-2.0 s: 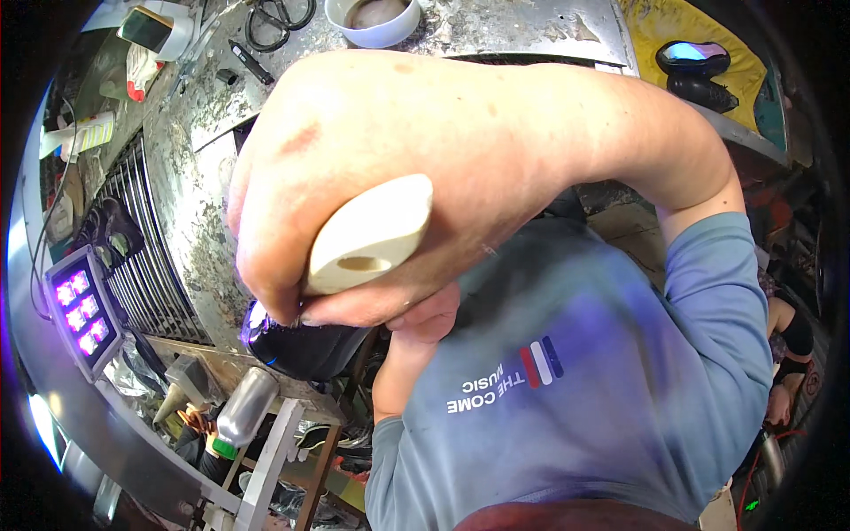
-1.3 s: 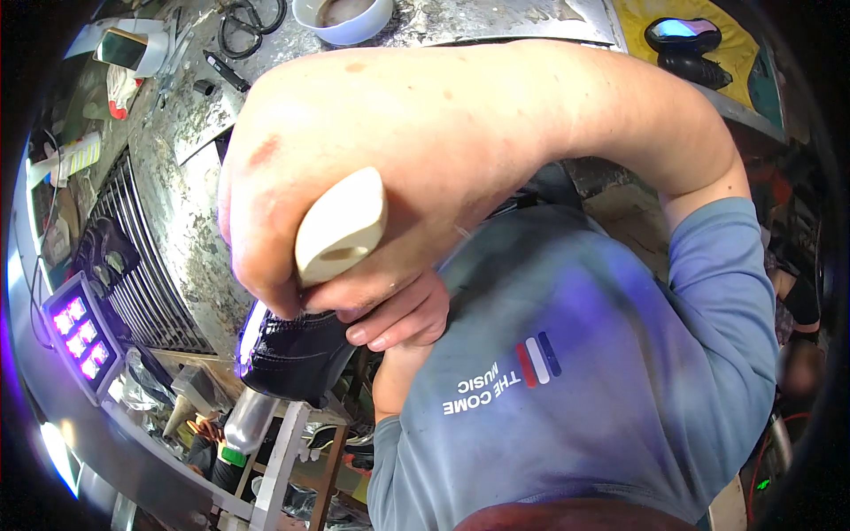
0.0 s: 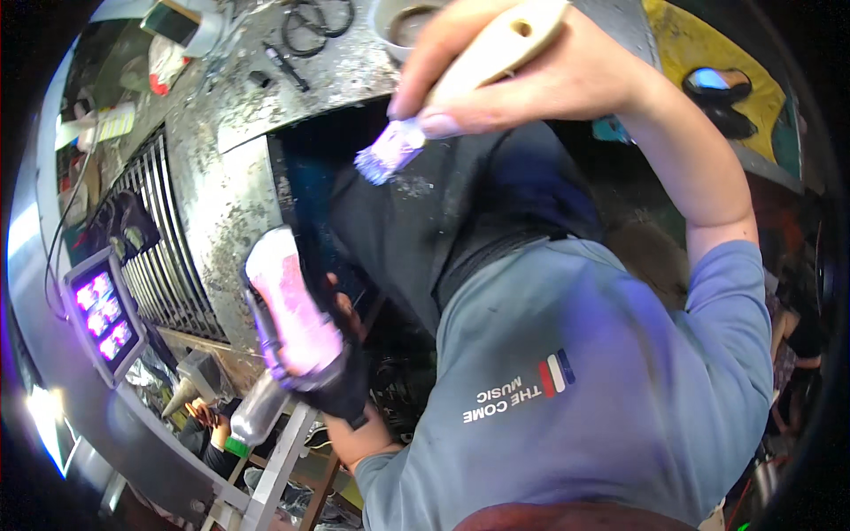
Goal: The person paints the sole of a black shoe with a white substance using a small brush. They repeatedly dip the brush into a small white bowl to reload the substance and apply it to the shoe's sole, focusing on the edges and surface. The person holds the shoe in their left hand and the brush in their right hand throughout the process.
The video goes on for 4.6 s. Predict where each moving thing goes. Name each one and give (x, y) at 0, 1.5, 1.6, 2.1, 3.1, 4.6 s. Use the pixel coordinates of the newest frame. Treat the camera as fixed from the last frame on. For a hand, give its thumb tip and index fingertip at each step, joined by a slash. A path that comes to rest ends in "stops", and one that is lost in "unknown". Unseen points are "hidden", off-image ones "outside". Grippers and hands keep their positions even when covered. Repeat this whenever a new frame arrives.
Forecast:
small brush with cream handle: (465, 80) (709, 34) (711, 40) (691, 55) hidden (438, 7)
black leather shoe: (303, 325) (151, 211) stops
black leather shoe: (716, 85) (716, 85) (716, 85) (717, 82) (736, 41) (350, 306)
left hand: (280, 322)/(312, 282) (227, 242)/(212, 231) (242, 246)/(226, 233) (332, 258)/(310, 245) (429, 225)/(404, 190) (384, 327)/(351, 272)
right hand: (444, 124)/(417, 105) (672, 22)/(666, 4) (689, 25)/(686, 13) (686, 90)/(689, 56) unknown

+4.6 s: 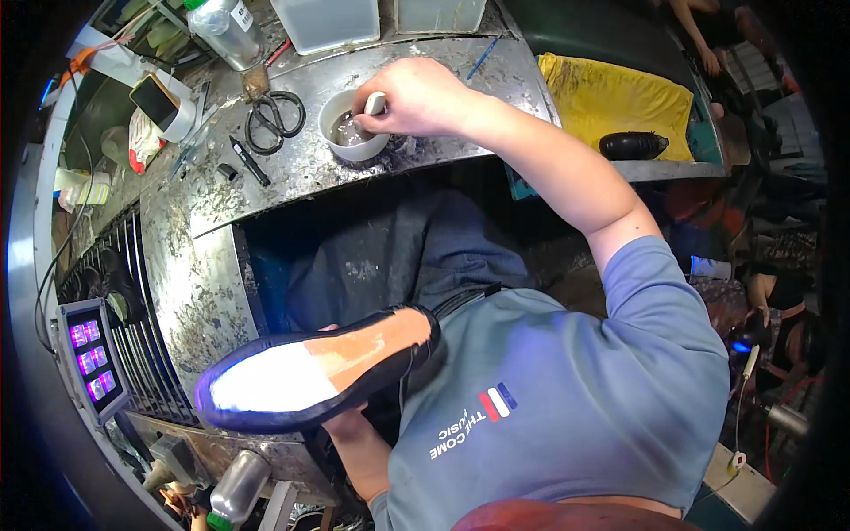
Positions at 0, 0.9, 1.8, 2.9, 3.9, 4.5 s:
small brush with cream handle: (371, 109) (426, 226) (414, 254) (475, 273) (363, 257) (358, 295)
black leather shoe: (316, 369) (344, 375) (334, 365) (305, 368) (316, 361) (328, 370)
left hand: (348, 386)/(314, 342) (304, 388)/(303, 381) (285, 373)/(285, 361) (306, 372)/(252, 341) (357, 399)/(307, 351) (308, 386)/(318, 343)
right hand: (357, 117)/(361, 105) (408, 284)/(382, 262) (391, 325)/(396, 311) (429, 355)/(416, 323) (307, 330)/(299, 293) (327, 352)/(319, 320)

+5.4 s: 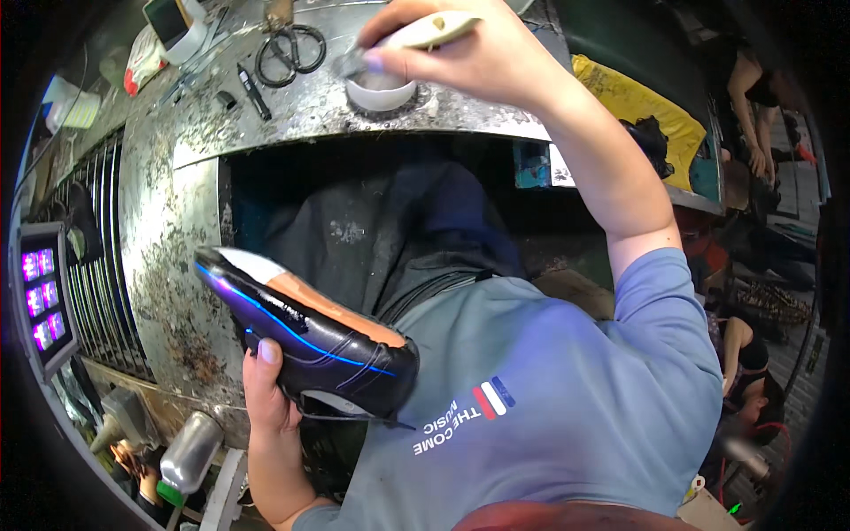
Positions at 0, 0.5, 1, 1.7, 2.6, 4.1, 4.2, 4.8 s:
small brush with cream handle: (412, 37) (425, 24) (385, 185) (399, 313) (440, 360) (396, 36) (414, 44) (359, 296)
black leather shoe: (312, 335) (306, 340) (316, 341) (298, 344) (272, 353) (302, 303) (298, 305) (286, 393)
left hand: (255, 343)/(284, 310) (243, 341)/(272, 312) (256, 345)/(284, 310) (261, 340)/(286, 313) (230, 347)/(262, 310) (326, 294)/(356, 264) (332, 293)/(356, 263) (318, 303)/(335, 275)
right hand: (376, 65)/(370, 46) (405, 31)/(404, 20) (344, 248)/(330, 218) (378, 338)/(358, 305) (395, 326)/(378, 292) (389, 36)/(389, 24) (395, 51)/(395, 38) (317, 320)/(296, 285)

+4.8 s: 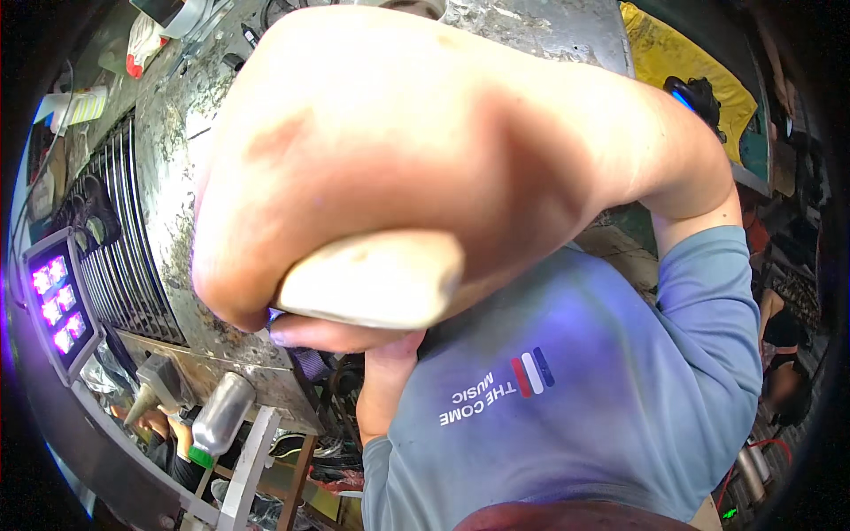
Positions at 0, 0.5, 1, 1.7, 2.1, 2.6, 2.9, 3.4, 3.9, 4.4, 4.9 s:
small brush with cream handle: (365, 281) (360, 252) (349, 254) (348, 238) (332, 202) (369, 129) (416, 80) (441, 68) (480, 55) (489, 44) (693, 69)
black leather shoe: (308, 358) (299, 356) (296, 367) (307, 351) (320, 337) (346, 301) (305, 303) (207, 289) (116, 218) (112, 196) (112, 196)
left hand: (343, 262)/(361, 233) (364, 250)/(390, 225) (374, 258)/(400, 240) (368, 276)/(390, 257) (359, 291)/(379, 262) (357, 297)/(383, 270) (338, 296)/(360, 266) (215, 311)/(210, 287) (114, 221)/(105, 231) (108, 201)/(93, 214) (187, 248)/(177, 238)
right hand: (316, 310)/(287, 273) (349, 325)/(318, 292) (336, 311)/(314, 286) (329, 285)/(319, 265) (353, 256)/(343, 236) (396, 186)/(391, 172) (409, 160)/(375, 135) (434, 98)/(409, 72) (485, 78)/(460, 51) (476, 67)/(463, 43) (681, 62)/(690, 56)

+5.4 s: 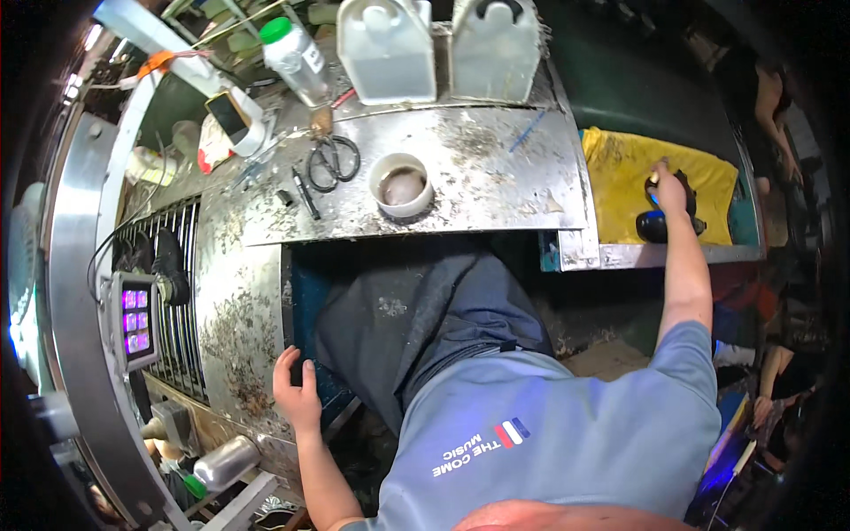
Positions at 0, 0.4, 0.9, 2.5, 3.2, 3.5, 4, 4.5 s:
small brush with cream handle: (656, 174) (734, 146) (384, 219) (417, 178) (340, 309) (343, 313) (381, 323) (439, 345)
black leather shoe: (669, 192) (655, 149) (374, 359) (339, 410) (330, 412) (332, 408) (329, 399) (317, 391)
left hand: (306, 363)/(296, 354) (340, 341)/(328, 322) (375, 406)/(399, 288) (317, 394)/(288, 381) (297, 410)/(294, 400) (296, 404)/(295, 395) (293, 390)/(287, 373) (319, 396)/(275, 361)
right hand: (654, 186)/(655, 169) (714, 148)/(727, 130) (360, 291)/(344, 227) (407, 189)/(397, 173) (327, 355)/(320, 339) (333, 364)/(334, 350) (373, 384)/(379, 364) (399, 390)/(400, 372)

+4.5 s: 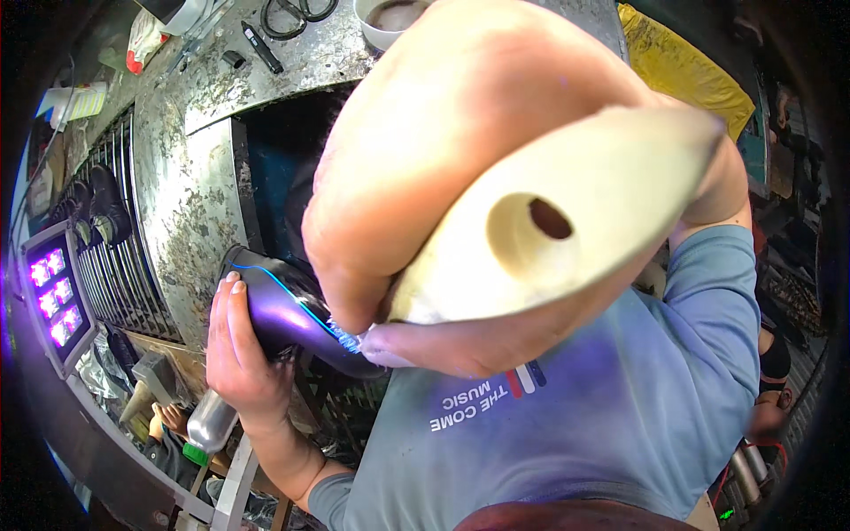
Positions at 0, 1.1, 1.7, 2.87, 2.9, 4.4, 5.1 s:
small brush with cream handle: (525, 232) (420, 244) (371, 252) outside outside (383, 265) (415, 297)
black leather shoe: (299, 312) (284, 309) (312, 305) (325, 297) (324, 297) (306, 296) (301, 298)
left hand: (303, 318)/(235, 283) (352, 356)/(292, 302) (286, 328)/(303, 266) (263, 310)/(291, 270) (263, 309)/(291, 270) (272, 296)/(299, 271) (256, 307)/(277, 267)
right hand: (459, 321)/(452, 284) (327, 307)/(328, 258) (307, 289)/(293, 264) (405, 2)/outside (402, 1)/outside (370, 298)/(348, 261) (410, 304)/(383, 266)

